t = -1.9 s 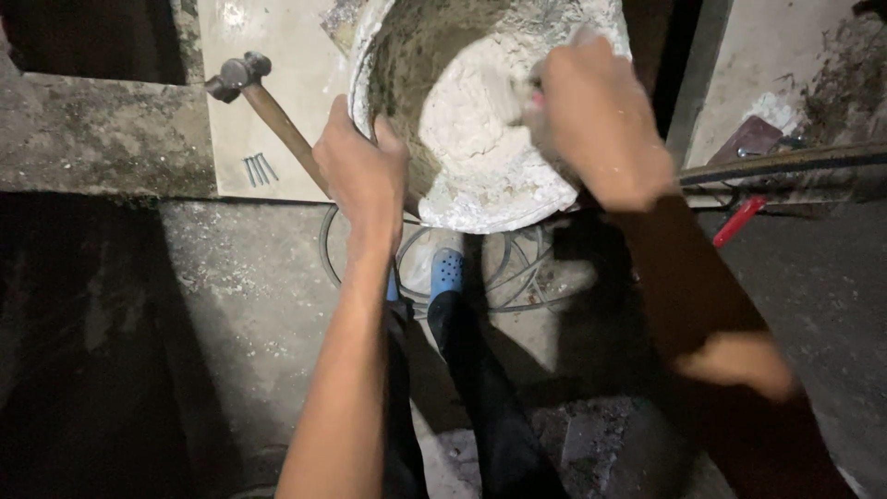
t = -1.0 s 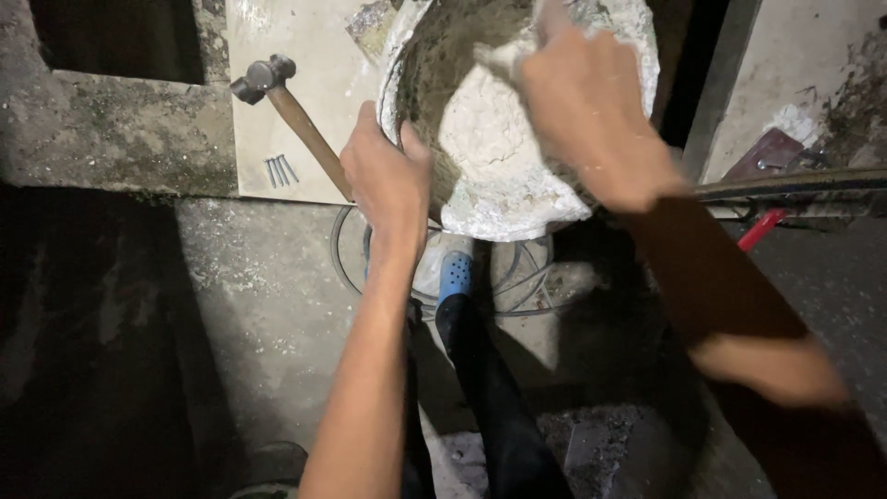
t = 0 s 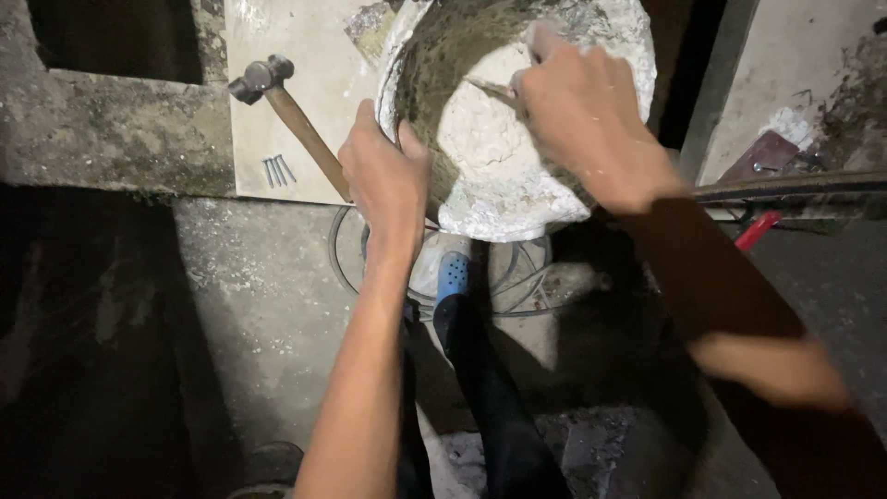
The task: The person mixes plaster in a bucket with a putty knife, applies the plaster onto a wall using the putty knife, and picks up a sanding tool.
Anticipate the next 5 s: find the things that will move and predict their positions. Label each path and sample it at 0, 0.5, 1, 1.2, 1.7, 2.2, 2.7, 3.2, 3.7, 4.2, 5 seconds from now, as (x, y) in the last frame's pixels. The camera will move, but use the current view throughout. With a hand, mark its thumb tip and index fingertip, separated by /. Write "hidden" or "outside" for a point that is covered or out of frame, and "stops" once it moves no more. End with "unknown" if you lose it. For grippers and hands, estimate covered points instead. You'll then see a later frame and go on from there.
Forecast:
putty knife with red and black handle: (507, 91) (503, 102) (528, 87) (546, 99) (548, 115) (594, 183) outside hidden hidden hidden hidden
left hand: (404, 125)/(370, 101) (405, 127)/(381, 108) (404, 129)/(379, 110) (403, 129)/(370, 105) (404, 129)/(386, 118) (422, 137)/(371, 122) unknown
right hand: (546, 101)/(546, 90) (532, 132)/(537, 122) (540, 84)/(568, 82) (566, 100)/(582, 95) (574, 129)/(581, 116) (635, 220)/(607, 201) outside unknown

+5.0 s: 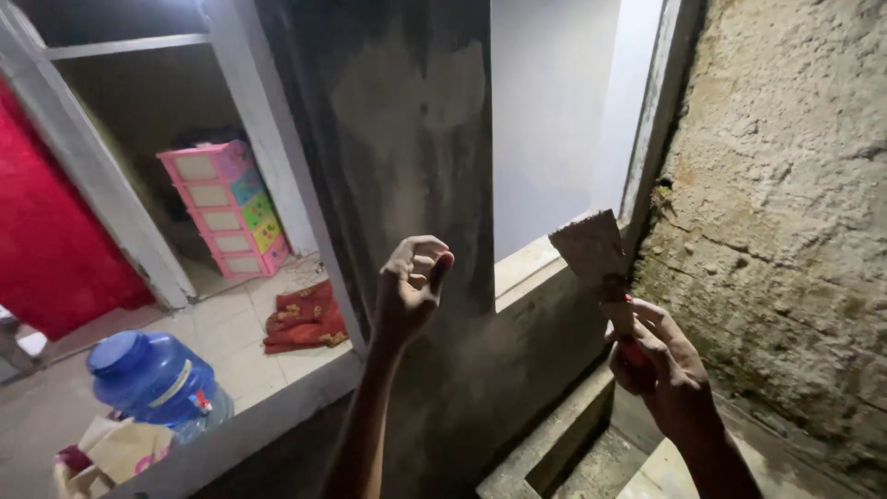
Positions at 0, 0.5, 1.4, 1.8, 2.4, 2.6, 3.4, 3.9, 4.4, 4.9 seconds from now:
putty knife with red and black handle: (611, 288) (569, 255) (481, 193) (464, 200) (488, 188) (477, 189) (461, 198) (469, 240) (473, 204) (485, 206)
left hand: (451, 250)/(443, 246) (451, 221)/(442, 220) (418, 180)/(409, 178) (412, 182)/(404, 180) (418, 180)/(410, 181) (417, 180)/(410, 181) (445, 184)/(435, 182) (450, 182)/(441, 181) (449, 184)/(440, 182) (446, 198)/(436, 193)
right hand: (646, 327)/(628, 300) (593, 287)/(583, 265) (485, 227)/(491, 193) (468, 243)/(462, 211) (502, 234)/(500, 191) (496, 233)/(485, 191) (470, 232)/(471, 218) (488, 273)/(479, 242) (486, 243)/(480, 206) (482, 246)/(488, 217)

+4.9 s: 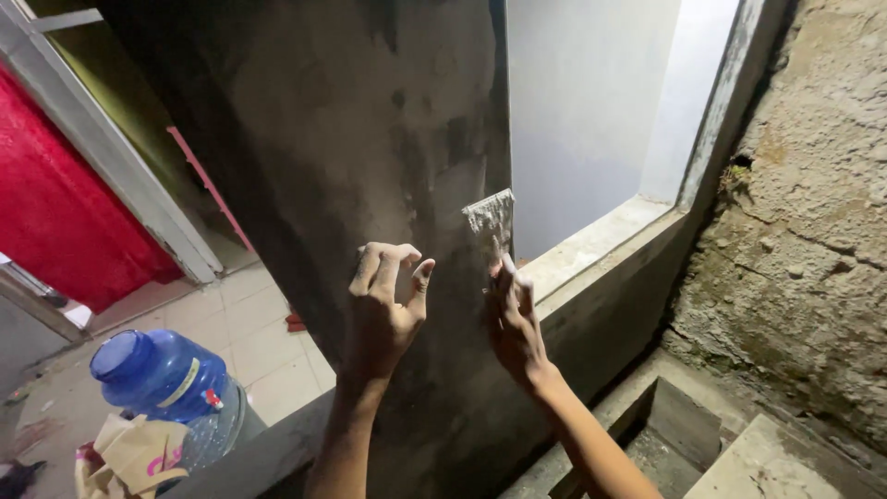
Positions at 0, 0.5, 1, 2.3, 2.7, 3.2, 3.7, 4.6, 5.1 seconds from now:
putty knife with red and black handle: (496, 243) (478, 248) (504, 255) (471, 269) (508, 206) (502, 276) (464, 236) (463, 236) (484, 242)
left hand: (429, 261)/(413, 256) (443, 245)/(431, 243) (453, 235)/(437, 235) (439, 253)/(425, 254) (451, 247)/(434, 248) (446, 259)/(431, 257) (419, 260)/(405, 261) (420, 253)/(404, 252) (424, 254)/(408, 250)
right hand: (493, 297)/(500, 261) (489, 288)/(482, 248) (533, 307)/(523, 256) (490, 320)/(480, 280) (522, 257)/(520, 204) (523, 319)/(514, 274) (472, 273)/(468, 246) (472, 270)/(469, 249) (507, 289)/(499, 245)

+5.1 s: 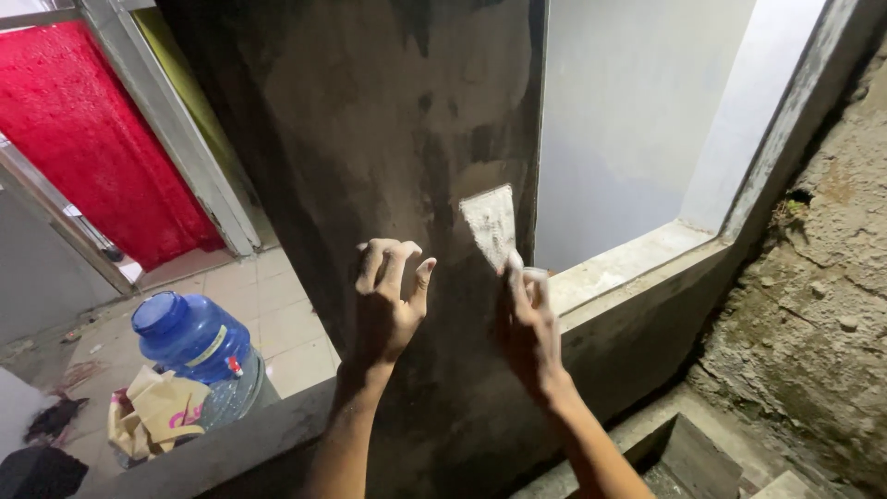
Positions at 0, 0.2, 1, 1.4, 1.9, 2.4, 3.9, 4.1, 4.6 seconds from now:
putty knife with red and black handle: (498, 249) (493, 221) (480, 227) (483, 300) (493, 228) (510, 232) (506, 285) (487, 230) (497, 293)
left hand: (431, 256)/(415, 250) (430, 257)/(414, 251) (425, 259)/(411, 253) (430, 258)/(416, 253) (441, 253)/(426, 249) (449, 253)/(434, 248) (443, 265)/(428, 260) (430, 267)/(414, 262) (428, 278)/(412, 272)
right hand: (515, 300)/(512, 255) (516, 286)/(511, 229) (484, 279)/(484, 249) (502, 346)/(495, 306) (503, 272)/(499, 245) (511, 301)/(518, 257) (530, 340)/(522, 288) (511, 298)/(504, 246) (528, 346)/(516, 295)

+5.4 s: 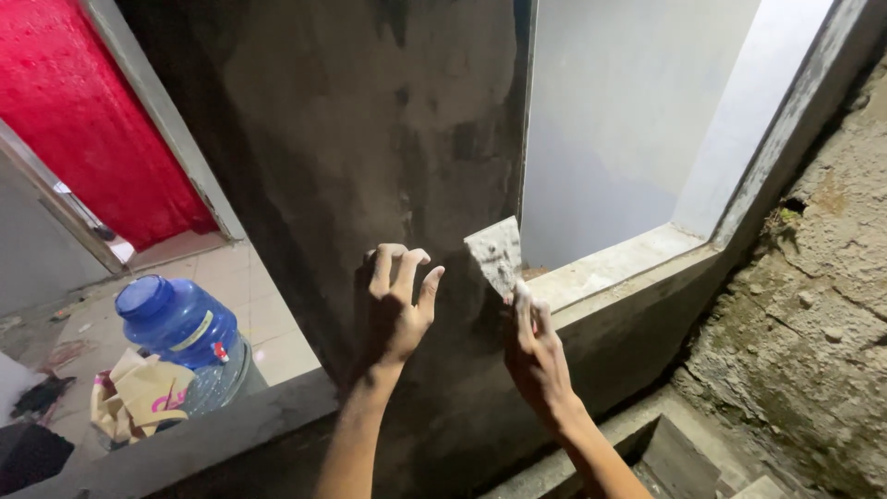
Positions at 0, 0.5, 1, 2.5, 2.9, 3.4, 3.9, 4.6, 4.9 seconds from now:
putty knife with red and black handle: (506, 279) (470, 266) (483, 212) (489, 205) (491, 297) (488, 208) (500, 276) (487, 302) (486, 219)
left hand: (440, 267)/(426, 261) (432, 254)/(415, 246) (418, 264)/(401, 255) (434, 254)/(419, 247) (443, 250)/(431, 246) (448, 234)/(440, 234) (442, 239)/(436, 236) (421, 256)/(416, 255) (428, 254)/(418, 251)
right hand: (525, 337)/(520, 285) (485, 325)/(482, 279) (482, 281)/(492, 254) (494, 274)/(497, 250) (509, 343)/(500, 301) (500, 279)/(496, 241) (518, 338)/(505, 306) (510, 352)/(503, 303) (501, 279)/(495, 235)

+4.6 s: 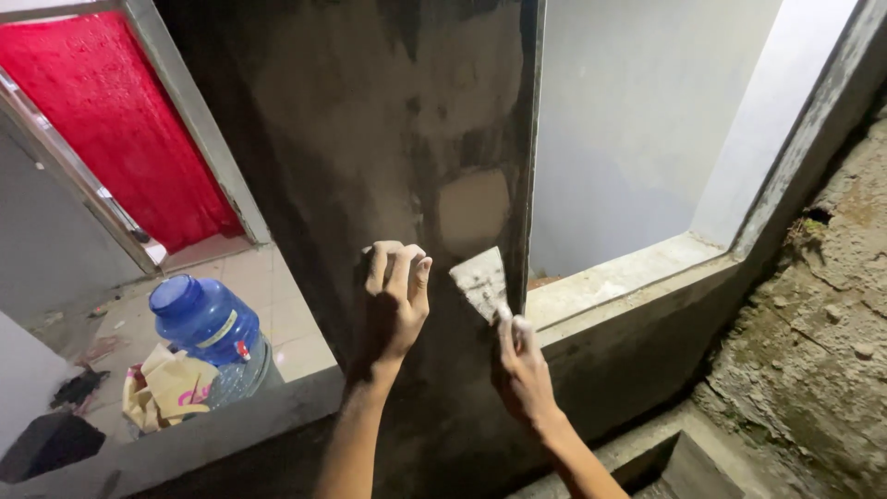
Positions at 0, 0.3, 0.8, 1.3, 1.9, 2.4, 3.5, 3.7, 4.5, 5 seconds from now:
putty knife with red and black handle: (492, 304) (493, 223) (509, 294) (508, 283) (466, 236) (503, 289) (516, 214) (514, 275) (487, 294) (476, 215)
left hand: (426, 256)/(422, 255) (433, 253)/(424, 251) (451, 254)/(441, 254) (445, 258)/(438, 258) (434, 255)/(424, 252) (447, 252)/(434, 250) (498, 236)/(489, 233) (478, 248)/(471, 247) (434, 254)/(427, 250) (439, 239)/(432, 239)
right hand: (514, 353)/(507, 305) (507, 282)/(501, 239) (529, 343)/(523, 299) (522, 329)/(512, 290) (483, 295)/(484, 256) (515, 344)/(517, 299) (521, 273)/(529, 223) (529, 327)/(524, 279) (501, 341)/(497, 296) (481, 273)/(490, 247)

